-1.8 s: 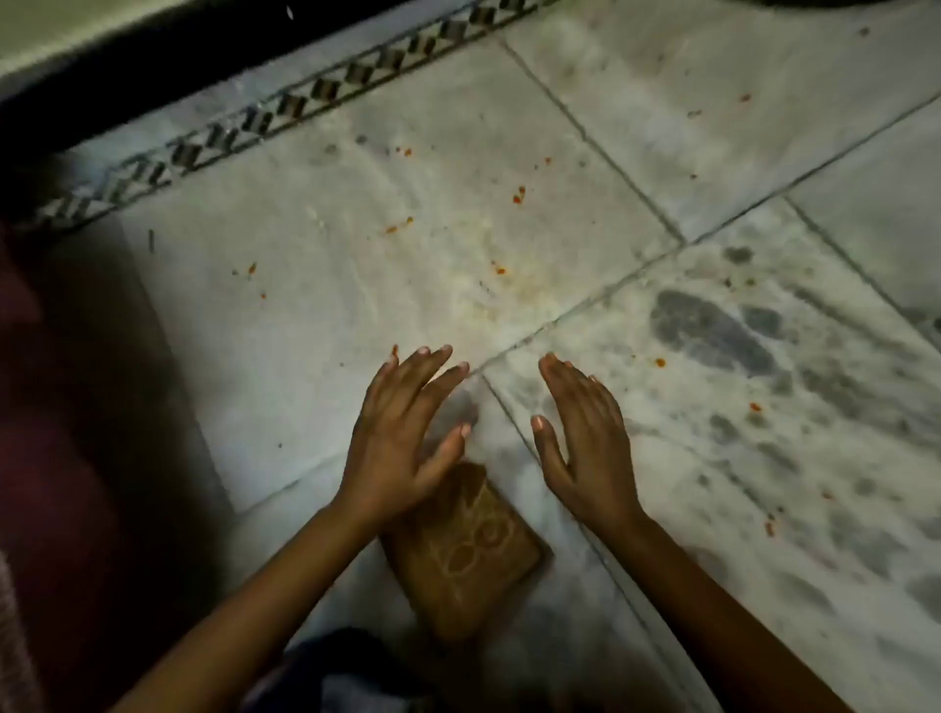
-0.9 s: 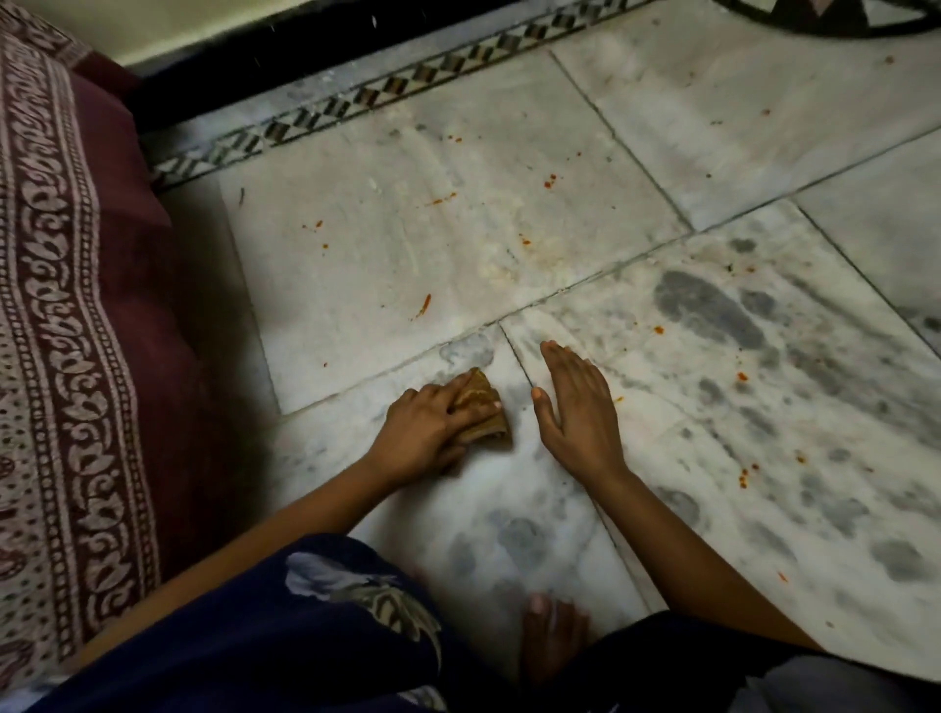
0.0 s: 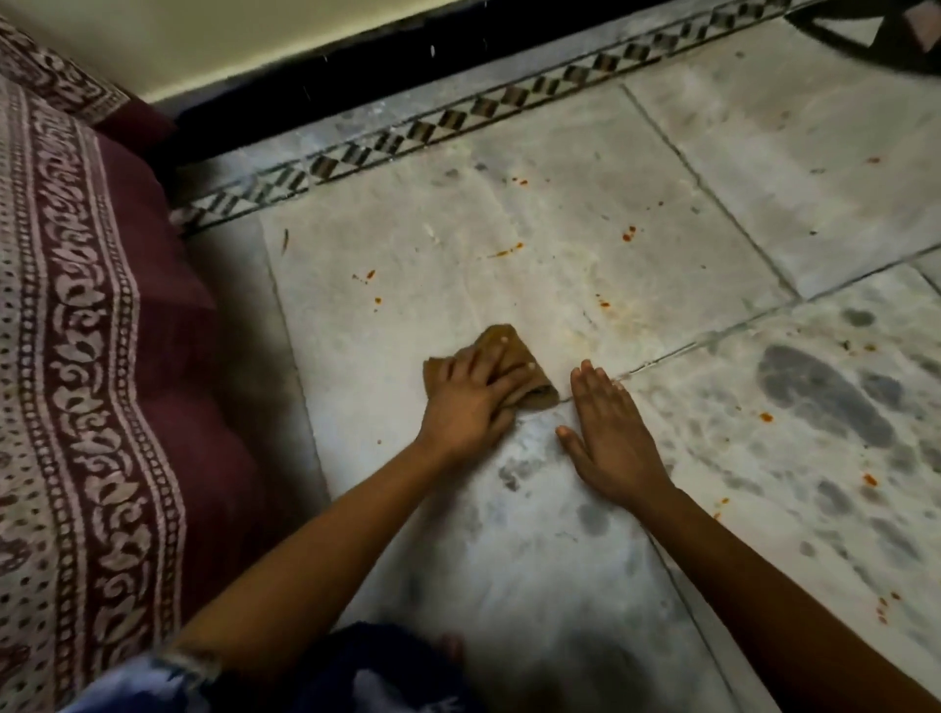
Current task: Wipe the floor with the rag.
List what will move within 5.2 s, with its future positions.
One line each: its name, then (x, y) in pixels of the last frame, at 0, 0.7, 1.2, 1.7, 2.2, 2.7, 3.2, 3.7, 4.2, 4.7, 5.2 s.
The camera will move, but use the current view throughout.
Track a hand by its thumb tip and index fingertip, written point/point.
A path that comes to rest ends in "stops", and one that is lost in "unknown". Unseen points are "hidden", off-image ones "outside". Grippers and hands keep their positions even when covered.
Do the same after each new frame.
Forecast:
brown folded rag: (490, 373) (404, 366) (404, 360) (369, 431) (367, 428) (375, 417) (366, 358) (387, 350) (366, 332) (371, 331) (382, 332)
left hand: (513, 411)/(527, 371) (436, 396)/(447, 353) (438, 382)/(443, 344) (398, 467)/(402, 422) (395, 456)/(399, 411) (415, 453)/(422, 407) (403, 395)/(408, 352) (423, 387)/(431, 343) (402, 366)/(406, 326) (408, 369)/(409, 323) (419, 371)/(420, 324)
right hand: (555, 419)/(578, 369) (532, 407)/(554, 354) (534, 411)/(555, 366) (536, 411)/(556, 363) (535, 410)/(556, 362) (506, 396)/(519, 350) (484, 366)/(498, 321) (482, 366)/(495, 321) (451, 380)/(460, 336) (453, 380)/(461, 334) (485, 369)/(492, 325)

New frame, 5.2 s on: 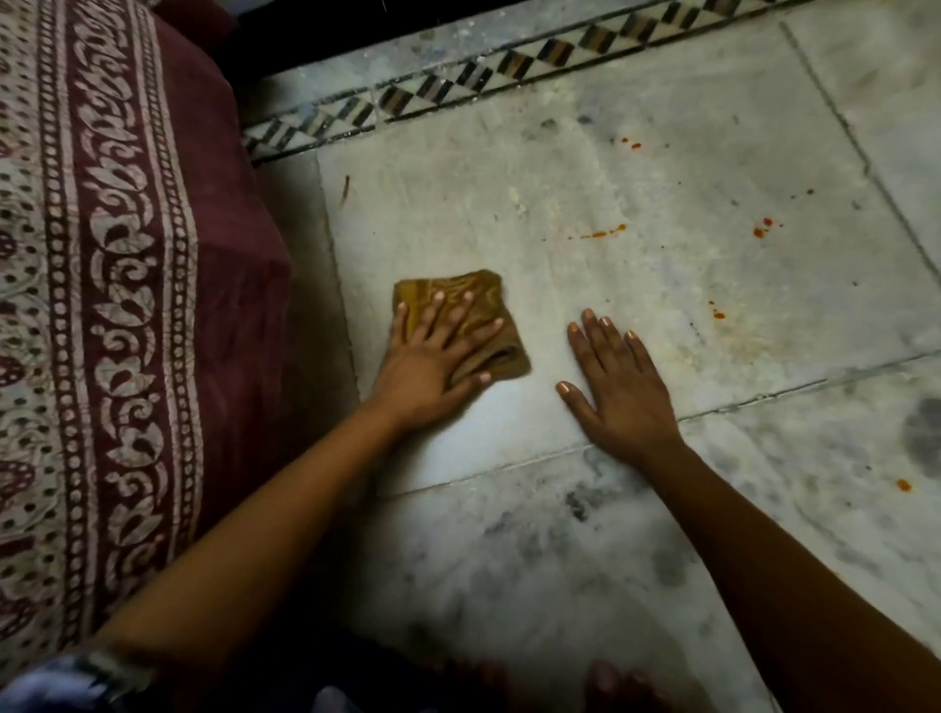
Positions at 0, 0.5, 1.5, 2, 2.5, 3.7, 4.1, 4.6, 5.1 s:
brown folded rag: (457, 326) (469, 280) (560, 243) (548, 222) (567, 209) (604, 175) (571, 137) (543, 120) (580, 168)
left hand: (489, 370)/(495, 312) (507, 320)/(501, 265) (593, 287)/(600, 239) (583, 256)/(591, 213) (608, 247)/(599, 212) (638, 220)/(642, 180) (607, 167)/(595, 129) (583, 148)/(564, 110) (611, 194)/(602, 164)
right hand: (563, 376)/(577, 322) (563, 377)/(577, 323) (682, 377)/(761, 335) (681, 379)/(760, 332) (685, 372)/(754, 332) (757, 297)/(821, 270) stops

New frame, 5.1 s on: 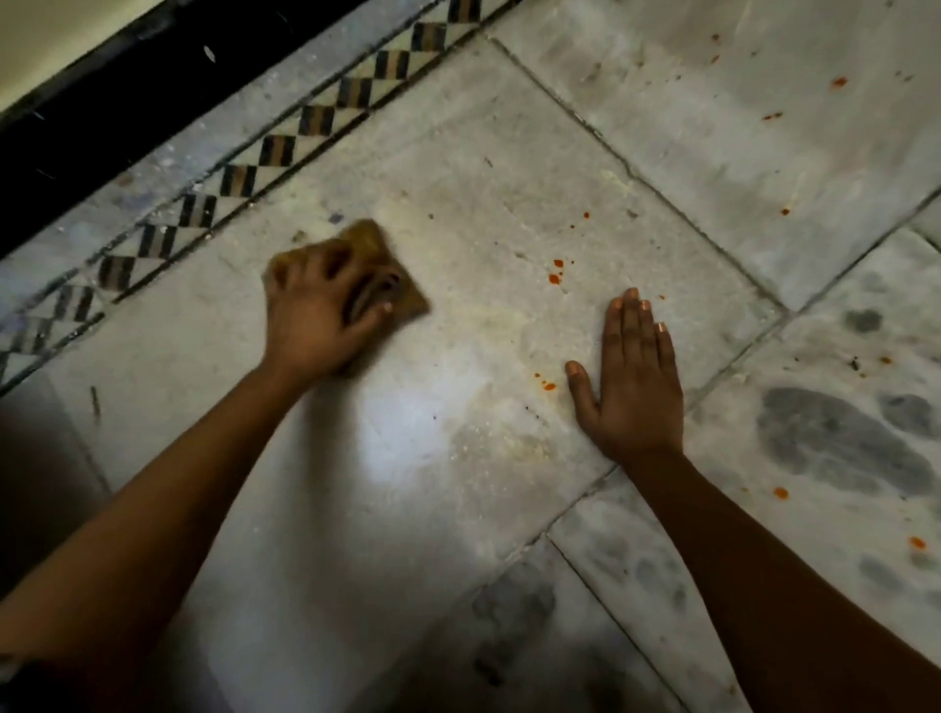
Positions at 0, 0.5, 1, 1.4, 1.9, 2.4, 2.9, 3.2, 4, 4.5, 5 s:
brown folded rag: (346, 284) (458, 304) (546, 290) (578, 216) (595, 205) (633, 241) (548, 282) (475, 376) (498, 336) (361, 325) (309, 408)
left hand: (388, 302)/(373, 262) (508, 337)/(519, 283) (598, 339)/(605, 272) (642, 243)/(634, 188) (665, 231)/(639, 156) (698, 271)/(703, 218) (608, 292)/(592, 229) (526, 413)/(525, 339) (566, 358)/(552, 301) (428, 328)/(405, 279) (362, 425)/(355, 368)
right hand: (574, 357)/(621, 299) (574, 358)/(618, 299) (613, 355)/(685, 312) (610, 354)/(685, 310) (621, 353)/(691, 313) (652, 353)/(723, 322) (649, 358)/(703, 315) (634, 365)/(673, 314) (610, 371)/(650, 325) (597, 377)/(647, 328) (598, 376)/(646, 326)

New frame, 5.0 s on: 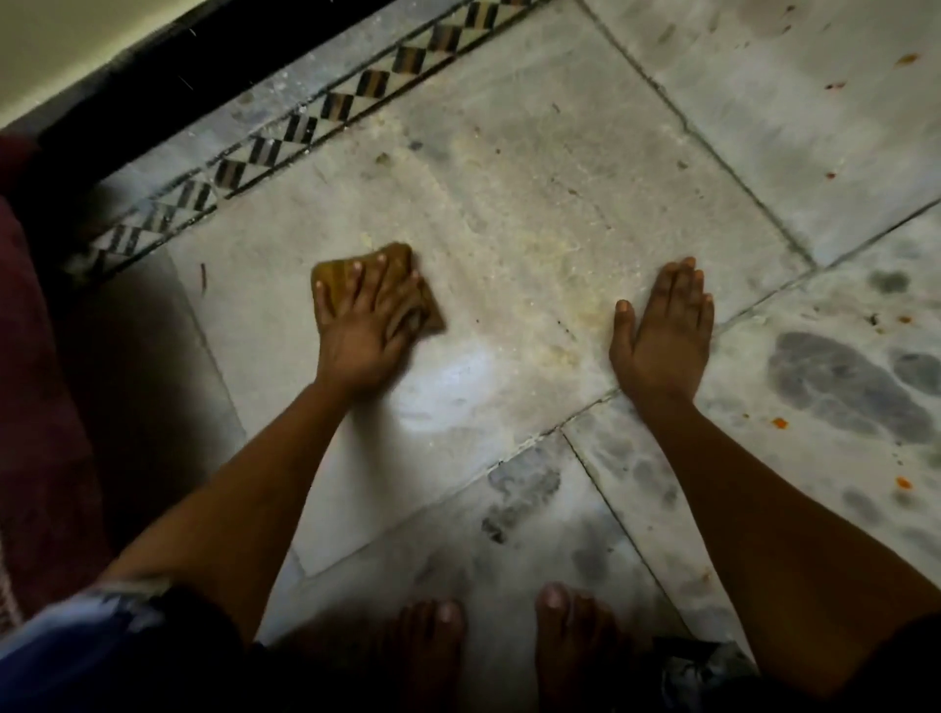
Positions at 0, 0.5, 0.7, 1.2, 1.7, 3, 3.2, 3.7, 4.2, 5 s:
brown folded rag: (375, 295) (499, 345) (477, 219) (522, 199) (529, 242) (712, 51) (725, 12) (718, 8) outside (699, 17)
left hand: (416, 316)/(416, 271) (503, 390)/(539, 351) (513, 246)/(520, 199) (549, 224)/(554, 175) (528, 226)/(548, 195) (717, 12)/outside outside (778, 22)/outside outside (722, 59)/(725, 12)
right hand: (627, 301)/(679, 263) (632, 299)/(677, 265) (630, 299)/(677, 267) (627, 303)/(677, 266) (652, 295)/(693, 260) (890, 175)/outside (854, 156)/(903, 129) (881, 152)/outside (881, 147)/(934, 128) (880, 149)/(932, 131)

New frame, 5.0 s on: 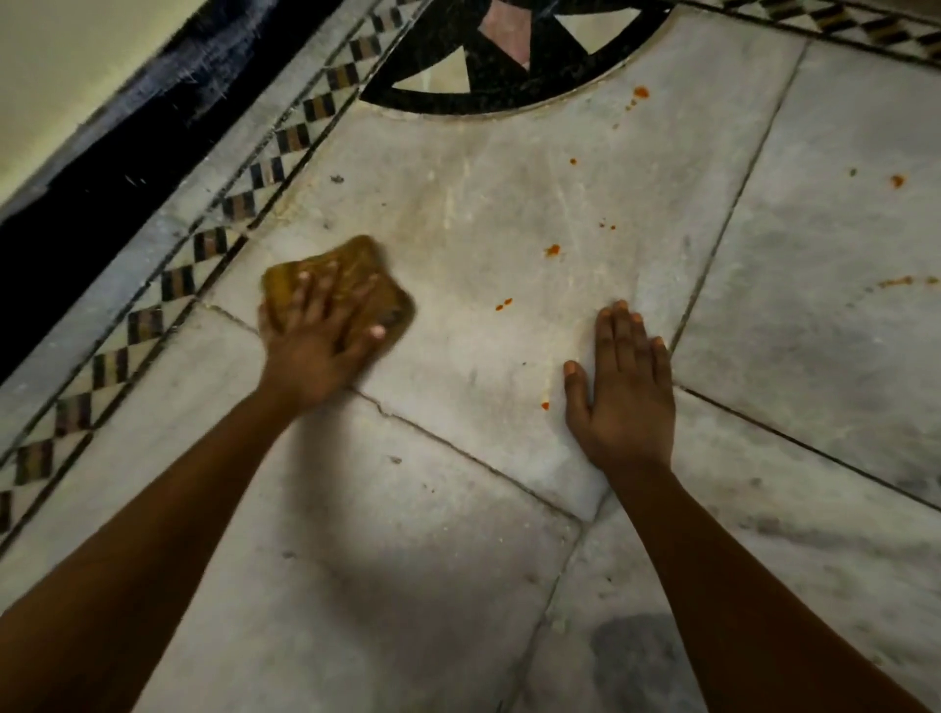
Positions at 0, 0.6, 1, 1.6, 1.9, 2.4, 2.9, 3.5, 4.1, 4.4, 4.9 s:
brown folded rag: (337, 295) (345, 272) (534, 230) (473, 193) (561, 165) (603, 118) (642, 114) (617, 152) (562, 180) (599, 239) (543, 267)
left hand: (382, 326)/(366, 271) (398, 291)/(374, 246) (581, 274)/(576, 216) (529, 218)/(510, 168) (605, 192)/(602, 147) (639, 147)/(633, 87) (667, 143)/(672, 98) (631, 183)/(646, 140) (593, 202)/(589, 149) (625, 274)/(636, 218) (568, 292)/(578, 246)
right hand: (574, 361)/(611, 311) (574, 360)/(611, 312) (574, 358)/(608, 313) (672, 298)/(720, 249) (666, 297)/(713, 251) (665, 296)/(713, 252) (666, 296)/(712, 254) (664, 297)/(710, 255) (666, 298)/(712, 257) (667, 300)/(711, 252) (669, 301)/(707, 261)

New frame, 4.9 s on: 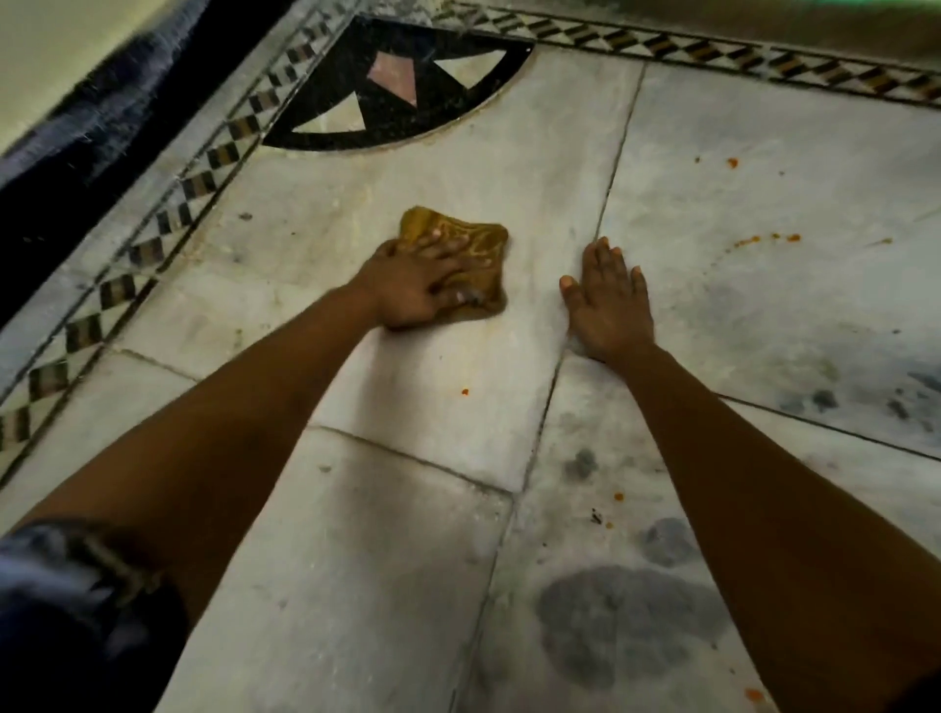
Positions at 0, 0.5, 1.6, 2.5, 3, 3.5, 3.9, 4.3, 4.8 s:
brown folded rag: (448, 266) (384, 312) (384, 350) (398, 344) (320, 350) (434, 314) (281, 275) (349, 380) (582, 512)
left hand: (473, 284)/(478, 244) (415, 353)/(412, 288) (426, 362)/(409, 307) (449, 367)/(422, 311) (371, 377)/(336, 321) (481, 352)/(471, 294) (332, 282)/(306, 246) (390, 395)/(385, 341) (616, 494)/(602, 431)
right hand: (565, 281)/(592, 244) (519, 372)/(543, 317) (520, 371)/(544, 315) (522, 369)/(543, 314) (521, 375)/(542, 316) (519, 375)/(539, 317) (518, 370)/(541, 315) (526, 395)/(542, 348) (878, 642)/(877, 508)

